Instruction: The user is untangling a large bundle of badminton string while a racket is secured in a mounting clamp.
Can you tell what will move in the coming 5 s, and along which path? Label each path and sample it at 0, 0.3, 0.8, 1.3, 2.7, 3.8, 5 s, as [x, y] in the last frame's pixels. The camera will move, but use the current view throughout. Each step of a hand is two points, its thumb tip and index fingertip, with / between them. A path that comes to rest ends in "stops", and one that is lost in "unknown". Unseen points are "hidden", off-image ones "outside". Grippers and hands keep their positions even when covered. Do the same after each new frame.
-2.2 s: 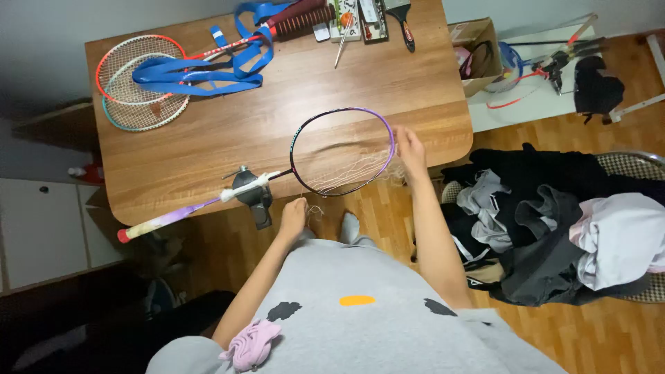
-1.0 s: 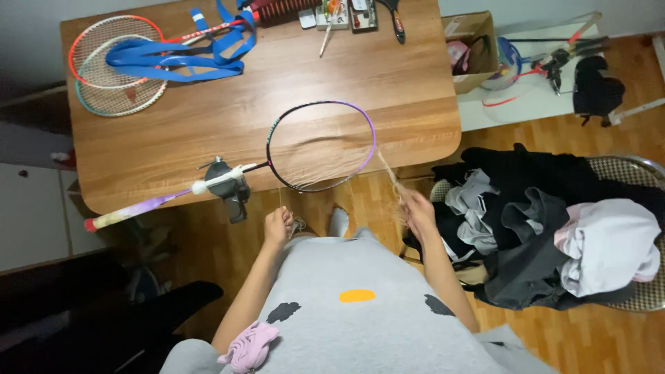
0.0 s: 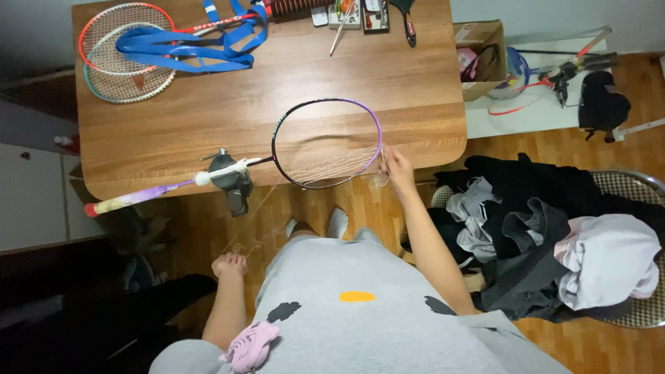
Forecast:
white badminton string: [381, 168] [403, 224] [361, 170] [376, 162] [405, 203] [366, 174] [390, 158]
left hand: [222, 255]/[223, 260] [231, 244]/[230, 249] [284, 213]/[269, 202] [282, 193]/[284, 207] [277, 183]/[281, 194] [271, 236]/[263, 232] [196, 277]/[209, 280]
right hand: [386, 152]/[379, 151] [412, 256]/[421, 242] [407, 203]/[402, 209] [379, 158]/[375, 155] [432, 207]/[428, 206] [284, 188]/[281, 193] [293, 192]/[289, 199]

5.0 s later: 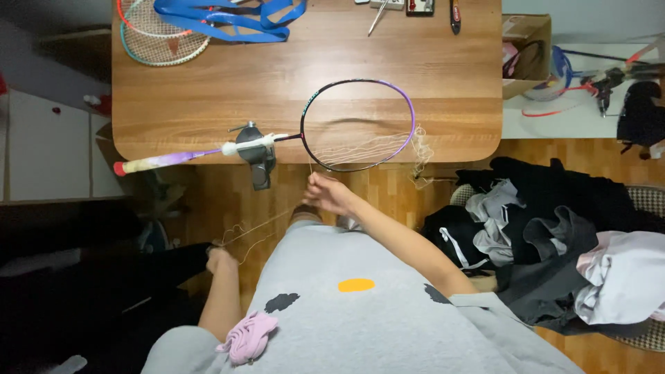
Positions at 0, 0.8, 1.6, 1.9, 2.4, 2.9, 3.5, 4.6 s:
white badminton string: [420, 154] [419, 132] [400, 150] [399, 147] [412, 193] [410, 134] [423, 144] [422, 176]
left hand: [210, 249]/[222, 253] [292, 167]/[295, 180] [281, 167]/[286, 181] [276, 169]/[282, 183] [274, 171]/[273, 186] [253, 213]/[260, 227] [333, 196]/[331, 195] [409, 180]/[410, 180]
right hand: [317, 177]/[313, 184] [413, 124]/[413, 121] [430, 172]/[431, 164] [403, 143]/[397, 137] [452, 231]/[447, 229] [410, 142]/[413, 119] [437, 135]/[431, 132] [417, 178]/[411, 170]

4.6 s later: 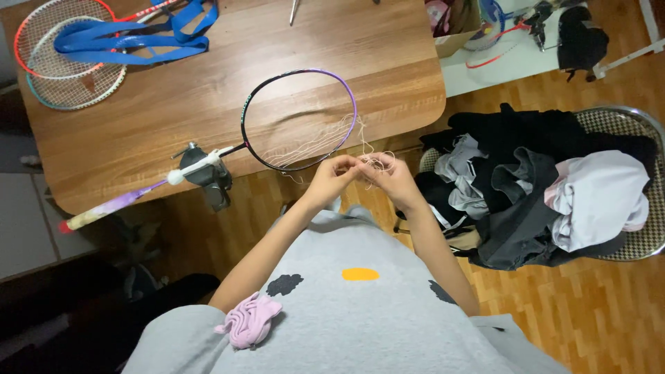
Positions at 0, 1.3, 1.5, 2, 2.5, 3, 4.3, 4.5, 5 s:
white badminton string: [374, 161] [378, 172] [359, 178] [349, 176] [351, 180] [350, 184] [339, 156] [342, 160] [335, 170]
left hand: [363, 169]/[364, 169] [333, 173]/[341, 177] [340, 172]/[347, 179] [342, 176]/[348, 181] [343, 181]/[349, 180] [345, 185]/[351, 183] [321, 169]/[328, 170] [320, 171]/[327, 173] [326, 177]/[331, 182]
right hand: [370, 165]/[364, 158] [430, 143]/[427, 144] [409, 153]/[409, 148] [357, 176]/[352, 161] [355, 175]/[353, 168] [352, 179]/[353, 176] [353, 176]/[355, 181] [360, 174]/[363, 180] [362, 160]/[356, 161]

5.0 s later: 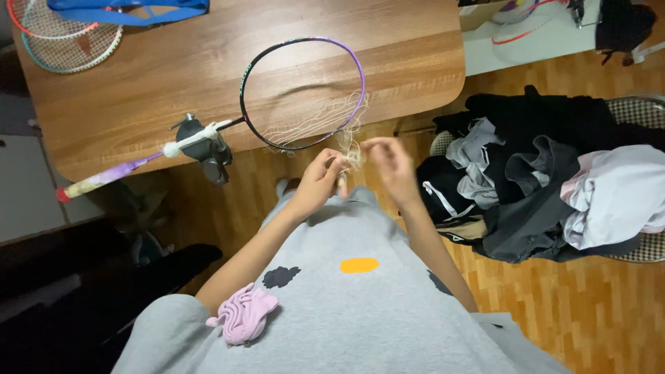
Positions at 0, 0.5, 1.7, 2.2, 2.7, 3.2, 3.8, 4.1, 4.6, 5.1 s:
white badminton string: [351, 153] [368, 155] [385, 96] [416, 114] [376, 115] [373, 106] [388, 123] [376, 139] [377, 136] [384, 129]
left hand: [341, 160]/[346, 165] [296, 145]/[303, 150] [234, 198]/[244, 209] [244, 206]/[244, 204] [271, 185]/[250, 180] [271, 145]/[276, 150] [280, 146]/[275, 136] [368, 147]/[366, 135] [371, 145]/[373, 144] [374, 143]/[379, 143]
right hand: [381, 144]/[375, 145] [445, 152]/[444, 151] [353, 131]/[346, 110] [425, 120]/[426, 117] [465, 158]/[465, 154] [378, 91]/[372, 88] [399, 117]/[401, 110] [384, 137]/[385, 129] [382, 143]/[385, 122] [382, 142]/[390, 143]

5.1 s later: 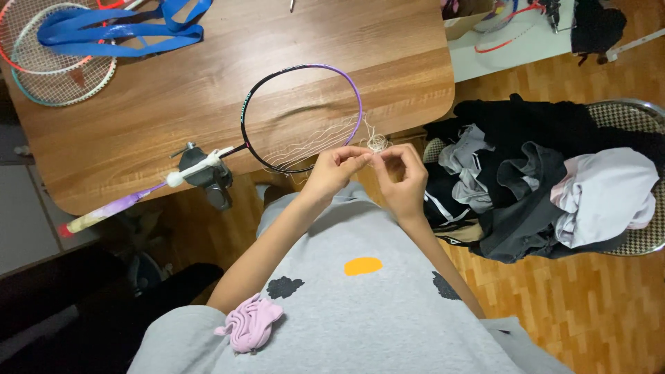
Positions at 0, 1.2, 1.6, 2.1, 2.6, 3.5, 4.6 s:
white badminton string: [376, 143] [368, 164] [367, 157] [365, 156] [370, 155] [365, 159] [357, 149]
left hand: [367, 157]/[372, 156] [362, 161]/[367, 160] [365, 162]/[365, 162] [363, 163]/[364, 161] [361, 164]/[360, 164] [359, 157]/[362, 158] [352, 158]/[351, 160]
right hand: [375, 157]/[383, 157] [372, 161]/[366, 149] [371, 162]/[366, 146] [369, 161]/[373, 154] [381, 156]/[386, 154] [373, 163]/[376, 156] [362, 159]/[363, 158]

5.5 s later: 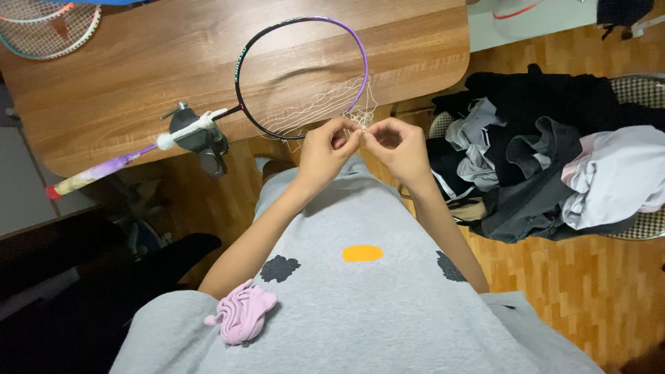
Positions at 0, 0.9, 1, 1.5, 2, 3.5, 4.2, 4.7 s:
white badminton string: [359, 121] [359, 135] [358, 133] [361, 139] [452, 122] [384, 60] [373, 76] [376, 63]
left hand: [360, 134]/[357, 132] [357, 145]/[354, 156] [355, 143]/[355, 153] [346, 139]/[350, 141] [339, 176]/[335, 175] [238, 226]/[239, 236] [272, 158]/[274, 166] [259, 173]/[262, 181]
right hand: [366, 136]/[368, 135] [368, 143]/[370, 142] [367, 139]/[368, 138] [373, 134]/[371, 133] [497, 117]/[494, 120] [301, 155]/[300, 137] [290, 182]/[281, 174] [364, 70]/[364, 60]

